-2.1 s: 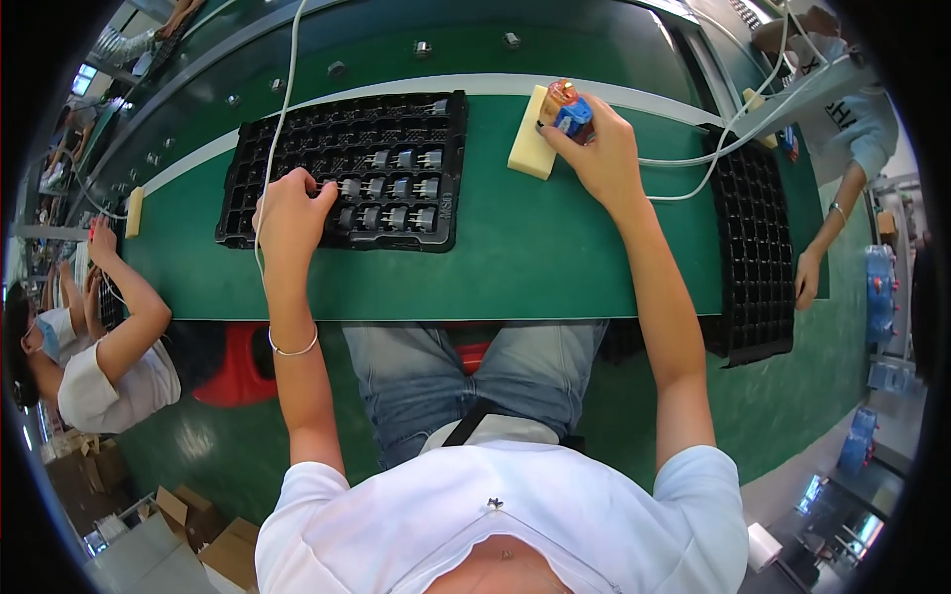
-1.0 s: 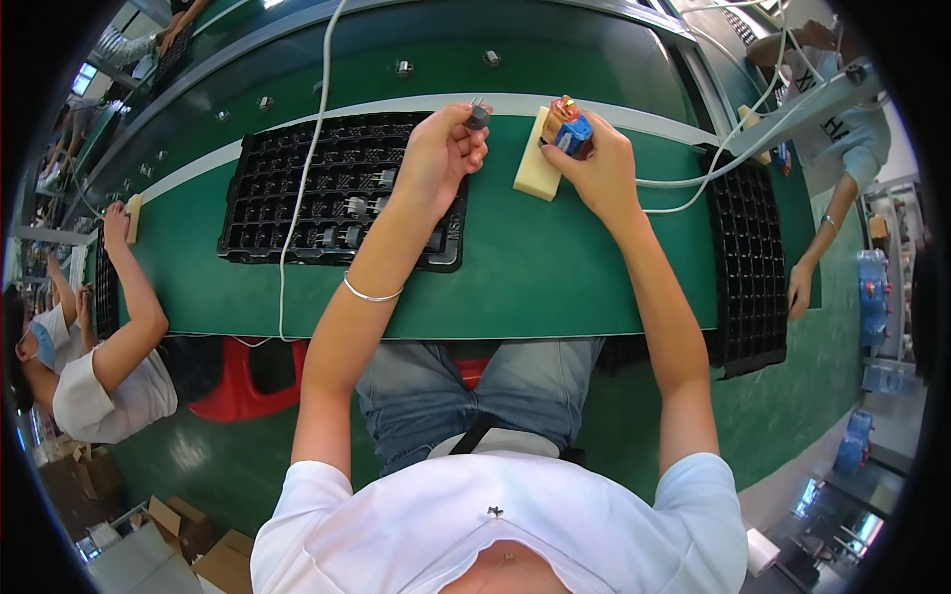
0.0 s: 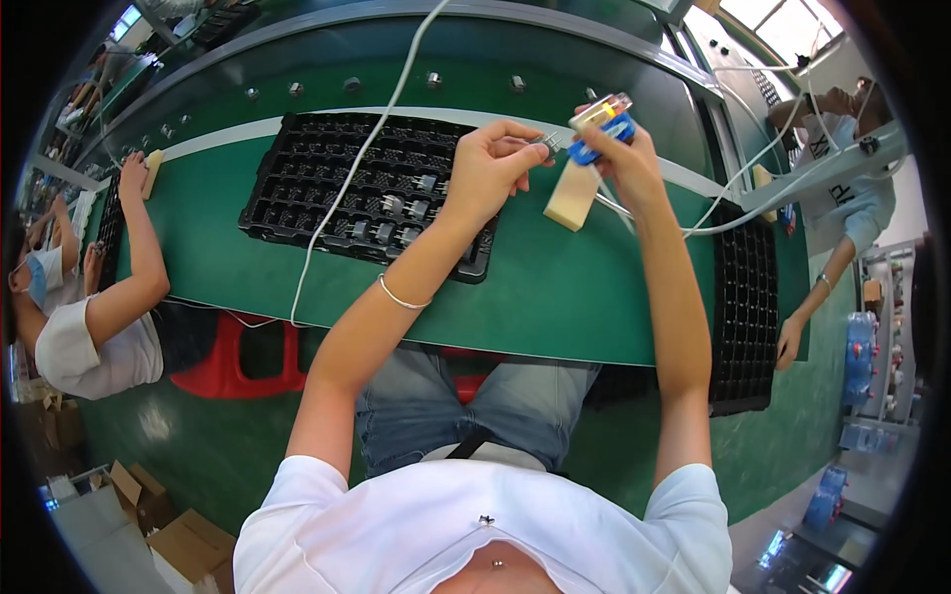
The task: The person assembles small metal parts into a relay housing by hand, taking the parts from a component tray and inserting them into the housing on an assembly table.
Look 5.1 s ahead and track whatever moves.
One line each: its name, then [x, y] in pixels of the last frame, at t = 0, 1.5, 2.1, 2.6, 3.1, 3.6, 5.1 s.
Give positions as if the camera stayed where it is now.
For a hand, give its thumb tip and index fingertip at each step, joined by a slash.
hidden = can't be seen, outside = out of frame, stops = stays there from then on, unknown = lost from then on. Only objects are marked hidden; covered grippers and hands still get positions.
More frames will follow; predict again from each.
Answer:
blue and orange clamp fixture: [600, 128] [604, 174] [602, 173] [614, 94] [605, 108] [592, 175] [601, 175]
small gray two-pin plug: [551, 144] hidden hidden hidden hidden [602, 116] [602, 116]
small gray two-pin plug: [391, 203] [392, 202] [516, 134] [510, 140] [525, 139] [558, 180] hidden
left hand: [545, 150]/[541, 142] [392, 198]/[377, 197] [507, 115]/[510, 121] [503, 122]/[521, 132] [534, 150]/[522, 142] [562, 197]/[544, 177] [431, 170]/[403, 170]
right hand: [584, 126]/[581, 118] [586, 187]/[607, 166] [584, 188]/[600, 170] [590, 104]/[608, 99] [584, 109]/[589, 109] [584, 174]/[570, 159] [580, 186]/[604, 173]

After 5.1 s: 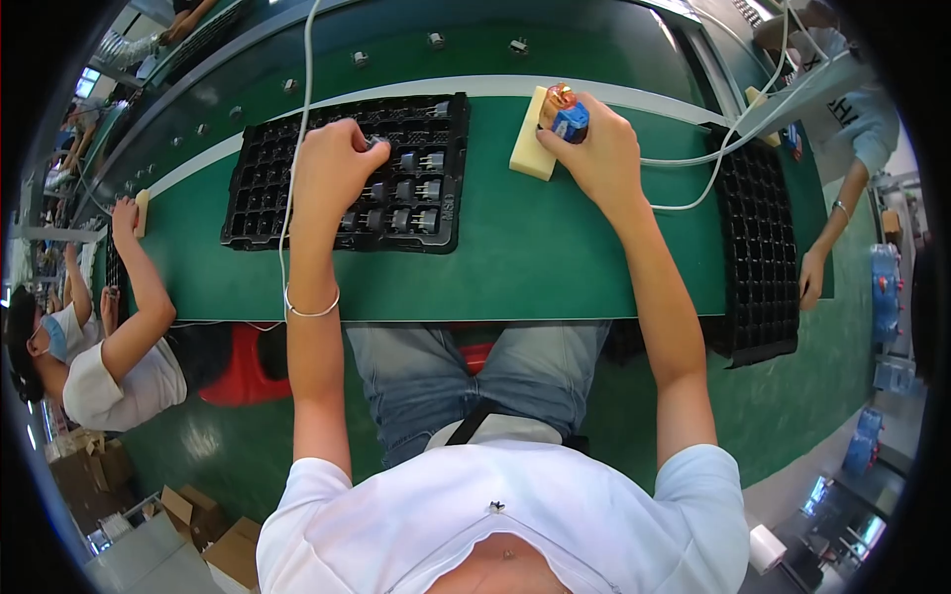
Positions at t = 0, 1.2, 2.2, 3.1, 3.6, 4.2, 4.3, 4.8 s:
blue and orange clamp fixture: [566, 114] [574, 49] [557, 104] [595, 118] [572, 113] [563, 116] [573, 116] [571, 114]
small gray two-pin plug: [373, 144] [434, 84] [505, 114] hidden hidden hidden hidden hidden
small gray two-pin plug: [406, 160] hidden hidden hidden [433, 112] [519, 67] [535, 70] [484, 16]
left hand: [385, 147]/[359, 153] [422, 75]/[442, 73] [508, 129]/[495, 115] [418, 159]/[380, 168] [421, 128]/[400, 127] [516, 78]/[512, 54] [532, 83]/[527, 71] [496, 25]/[495, 21]
right hand: [544, 130]/[570, 113] [545, 64]/[569, 52] [553, 93]/[531, 89] [574, 116]/[589, 94] [547, 128]/[573, 106] [537, 128]/[559, 103] [549, 130]/[572, 106] [550, 128]/[570, 106]

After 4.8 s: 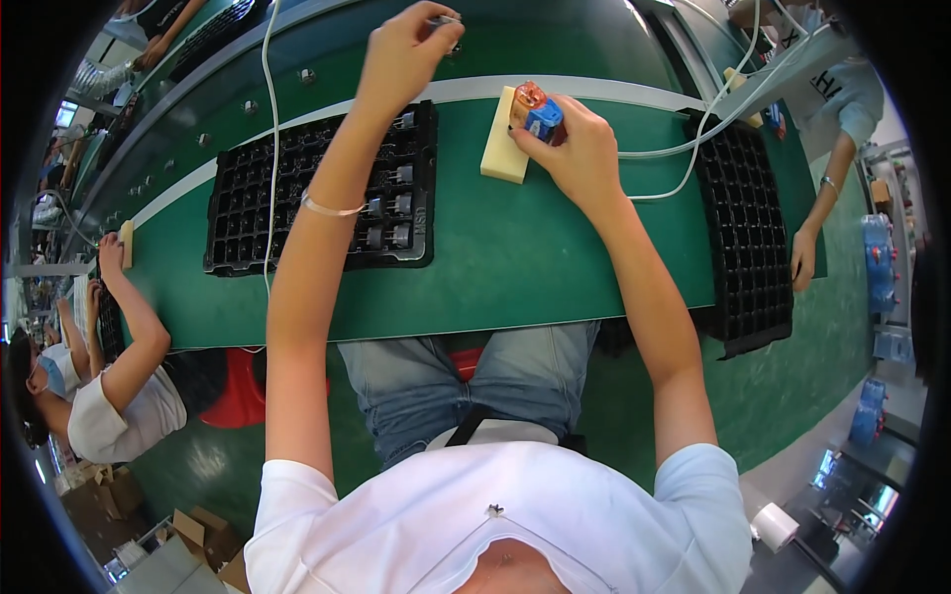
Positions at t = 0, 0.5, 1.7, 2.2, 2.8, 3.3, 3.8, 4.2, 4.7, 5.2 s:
blue and orange clamp fixture: [539, 113] [537, 116] [538, 100] [532, 107] [528, 94] [524, 19] [516, 37] [512, 107] [513, 121] [539, 111]
small gray two-pin plug: [443, 21] [407, 99] [410, 109] [417, 113] [422, 112] [431, 111] [431, 110] [462, 127] [476, 141] hidden
left hand: [455, 29]/[454, 25] [394, 91]/[417, 83] [398, 98]/[426, 97] [407, 101]/[430, 102] [413, 102]/[435, 102] [437, 110]/[436, 114] [434, 109]/[431, 104] [471, 132]/[451, 132] [474, 142]/[455, 140] [418, 113]/[382, 126]
right hand: [518, 130]/[538, 106] [515, 135]/[535, 108] [517, 120]/[538, 98] [518, 131]/[540, 110] [513, 119]/[535, 100] [507, 40]/[529, 32] [497, 50]/[513, 61] [498, 99]/[485, 101] [508, 113]/[487, 115] [513, 122]/[536, 92]

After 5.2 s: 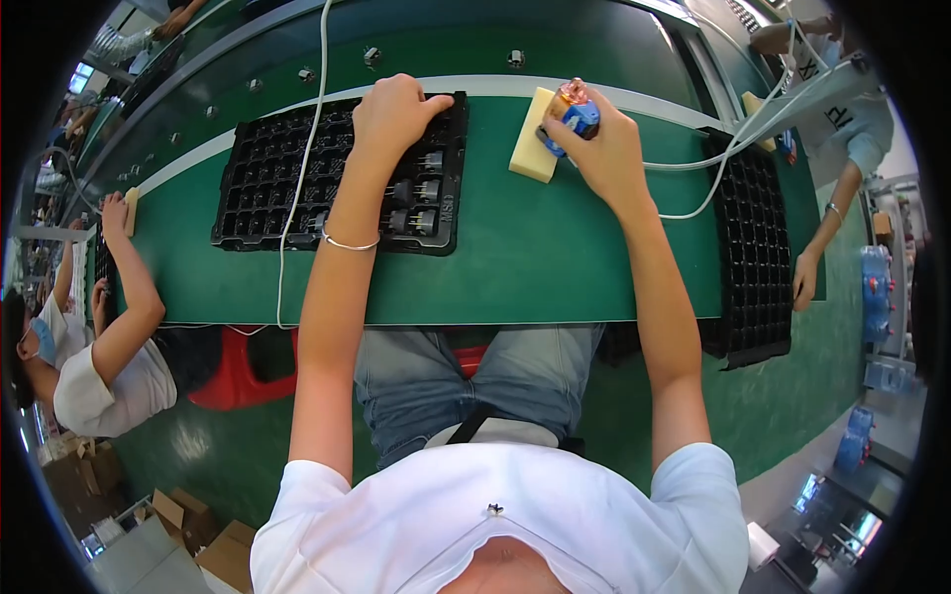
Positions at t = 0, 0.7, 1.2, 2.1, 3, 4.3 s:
blue and orange clamp fixture: [574, 114] [577, 111] [570, 113] [557, 53] [562, 97] [571, 113]
small gray two-pin plug: [435, 104] [440, 83] [475, 103] [473, 100] [516, 114] hidden
left hand: [450, 103]/[412, 112] [454, 91]/[431, 80] [476, 91]/[471, 95] [470, 87]/[475, 88] [518, 120]/[515, 108] [382, 186]/[352, 200]
right hand: [548, 122]/[571, 96] [555, 122]/[580, 107] [549, 128]/[570, 112] [535, 71]/[552, 58] [552, 88]/[537, 88] [548, 128]/[573, 108]

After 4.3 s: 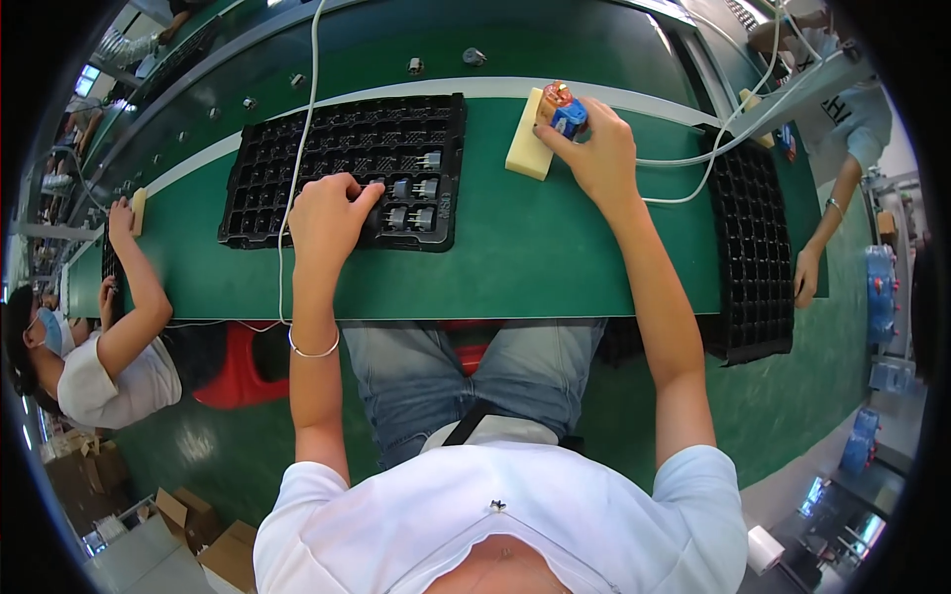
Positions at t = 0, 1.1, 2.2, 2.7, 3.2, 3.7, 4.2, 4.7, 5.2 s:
blue and orange clamp fixture: [563, 111] [560, 113] [563, 108] [560, 104] [557, 138] [527, 180] [568, 124] [607, 104] [566, 113]
small gray two-pin plug: [373, 187] [445, 98] [462, 110] [465, 110] [463, 108] [480, 110] [519, 138] [566, 110] hidden
left hand: [381, 186]/[353, 199] [436, 90]/[443, 89] [453, 101]/[461, 104] [458, 103]/[463, 105] [457, 101]/[466, 103] [481, 115]/[482, 104] [524, 151]/[521, 129] [436, 159]/[394, 162] [328, 215]/[304, 232]
right hand: [541, 126]/[565, 106] [536, 131]/[557, 114] [540, 130]/[571, 118] [540, 128]/[568, 112] [536, 164]/[540, 140] [523, 208]/[525, 192] [566, 117]/[541, 111] [588, 110]/[588, 88] [545, 130]/[568, 105]

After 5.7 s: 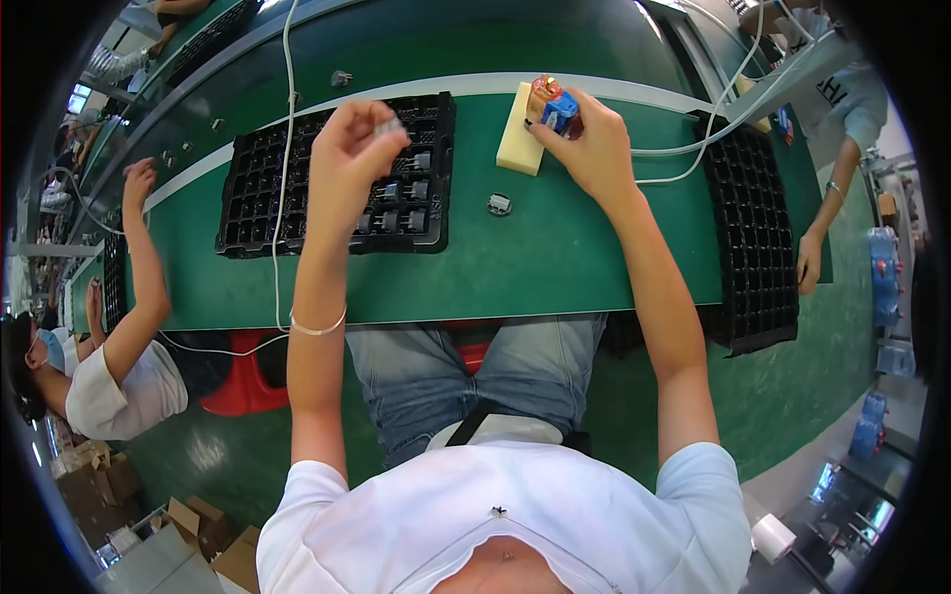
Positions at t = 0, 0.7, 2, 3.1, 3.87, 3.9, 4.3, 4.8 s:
blue and orange clamp fixture: [554, 107] [540, 34] [575, 105] [546, 106] [544, 20] [542, 20] [520, 93] [536, 116]
small gray two-pin plug: [389, 131] [439, 105] hidden hidden hidden hidden [495, 33] [495, 33]
small gray two-pin plug: hidden hidden hidden [372, 128] [457, 99] [456, 98] [478, 114] [502, 130]
left hand: [399, 131]/[392, 122] [429, 100]/[450, 95] [364, 195]/[326, 212] [379, 137]/[375, 122] [453, 100]/[463, 98] [456, 100]/[462, 97] [478, 124]/[469, 118] [503, 140]/[490, 135]
right hand: [534, 128]/[556, 103] [518, 52]/[536, 37] [553, 111]/[560, 90] [528, 129]/[547, 101] [525, 35]/[544, 26] [526, 35]/[545, 27] [501, 94]/[502, 85] [530, 113]/[512, 108]

